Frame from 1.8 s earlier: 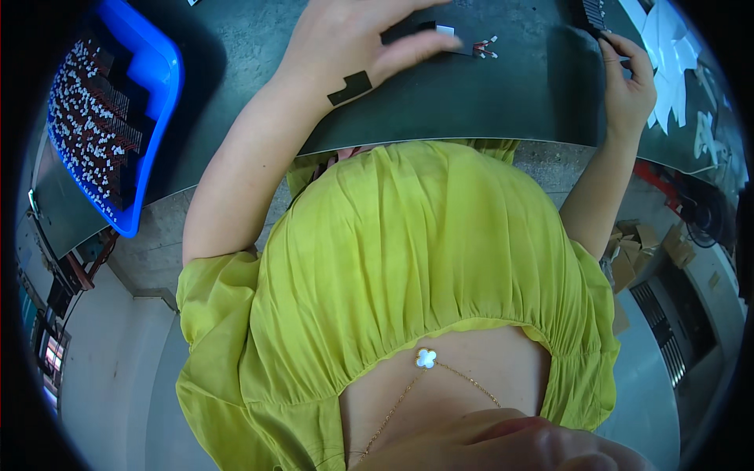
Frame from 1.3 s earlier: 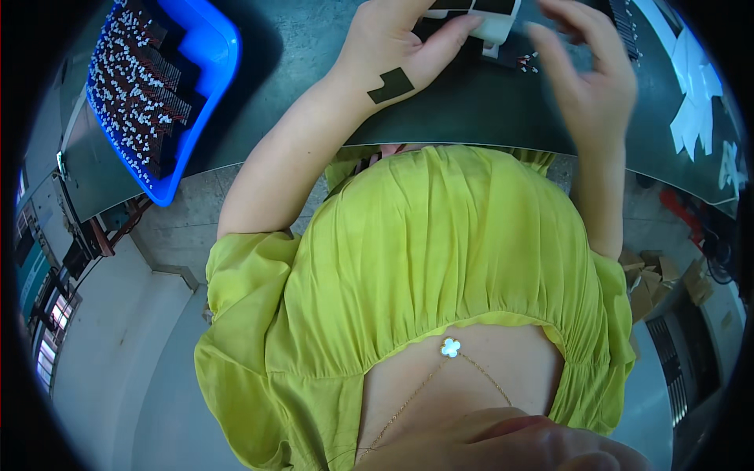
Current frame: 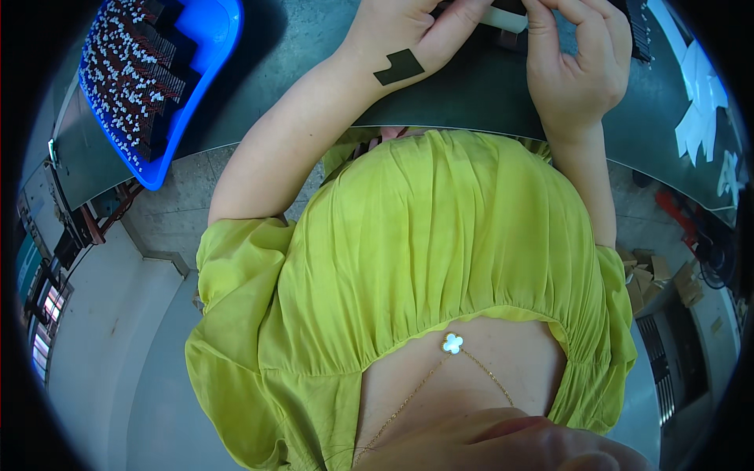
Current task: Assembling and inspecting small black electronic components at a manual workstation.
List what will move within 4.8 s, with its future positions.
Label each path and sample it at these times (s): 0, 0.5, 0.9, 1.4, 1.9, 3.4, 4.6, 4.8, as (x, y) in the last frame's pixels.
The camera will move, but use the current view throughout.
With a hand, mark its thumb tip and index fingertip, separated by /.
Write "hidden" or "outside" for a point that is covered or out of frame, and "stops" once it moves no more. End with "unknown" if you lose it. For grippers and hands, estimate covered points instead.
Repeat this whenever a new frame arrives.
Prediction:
left hand: outside outside outside outside (487, 51)/(504, 6) (484, 44)/(499, 11) stops
right hand: outside outside outside (527, 15)/(541, 18) (553, 31)/(550, 33) (528, 24)/(524, 33) stops

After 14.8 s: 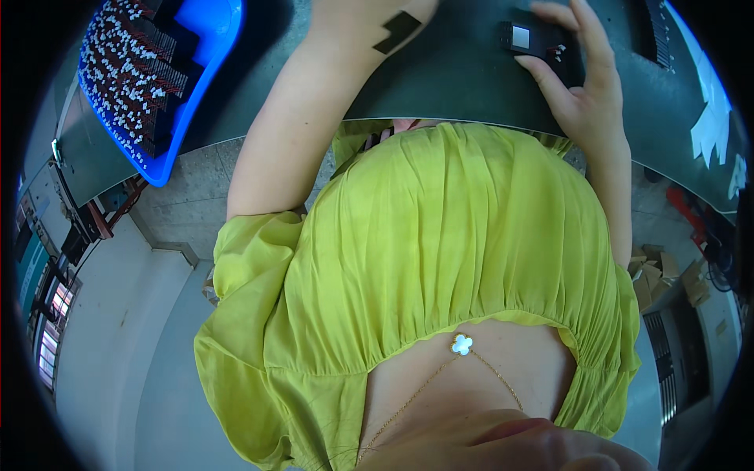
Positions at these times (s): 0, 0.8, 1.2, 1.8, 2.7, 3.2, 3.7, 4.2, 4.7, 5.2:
flat black wired component: (529, 39) (529, 39) (529, 39) hidden hidden hidden hidden (540, 37) (663, 55) (662, 29)
left hand: outside (494, 41)/(504, 8) (493, 41)/(506, 7) (488, 37)/(503, 5) (483, 36)/(497, 3) (489, 37)/(502, 4) (487, 37)/(498, 3) (490, 41)/(505, 7) (494, 32)/(529, 1) outside
right hand: (527, 55)/outside (552, 40)/(562, 37) (560, 39)/(567, 36) (545, 28)/(546, 35) (540, 25)/(542, 32) (538, 23)/(541, 30) (536, 24)/(543, 30) (528, 51)/(538, 22) (666, 84)/(671, 78) (567, 24)/(569, 7)

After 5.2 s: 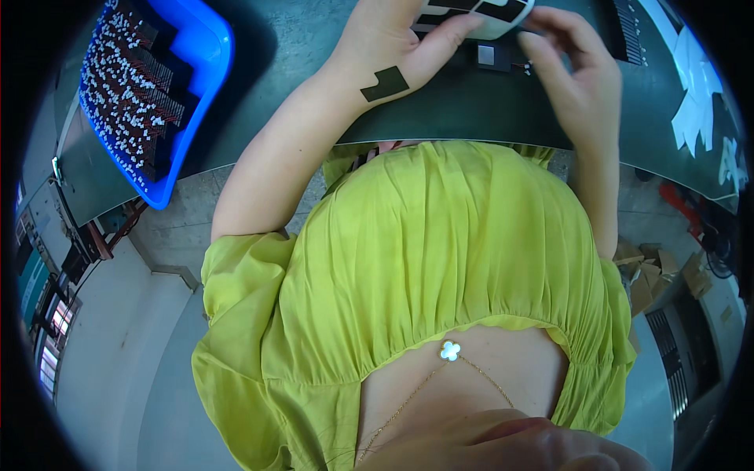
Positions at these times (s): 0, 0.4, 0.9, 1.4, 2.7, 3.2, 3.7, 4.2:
left hand: (452, 20)/outside (461, 9)/outside outside outside (463, 66)/(470, 32) (463, 61)/(470, 29) stops
right hand: (537, 34)/(539, 17) (519, 7)/outside (505, 0)/outside outside (517, 51)/(524, 58) (514, 51)/(521, 60) (510, 48)/(518, 56) (505, 45)/(513, 53)

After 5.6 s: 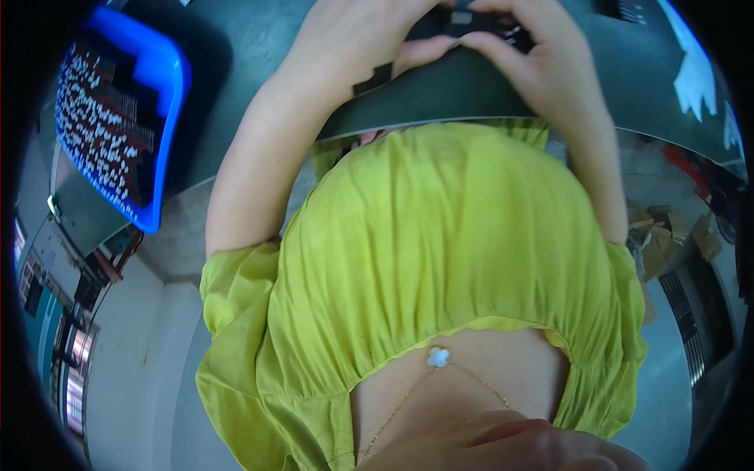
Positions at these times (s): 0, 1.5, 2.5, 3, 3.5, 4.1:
flat black wired component: (474, 20) (617, 1) (617, 1) (617, 1) (617, 1) hidden
left hand: (426, 42)/(435, 4) outside outside outside unknown
right hand: (478, 36)/(486, 11) outside outside (483, 4)/outside (486, 40)/outside (503, 26)/(513, 24)

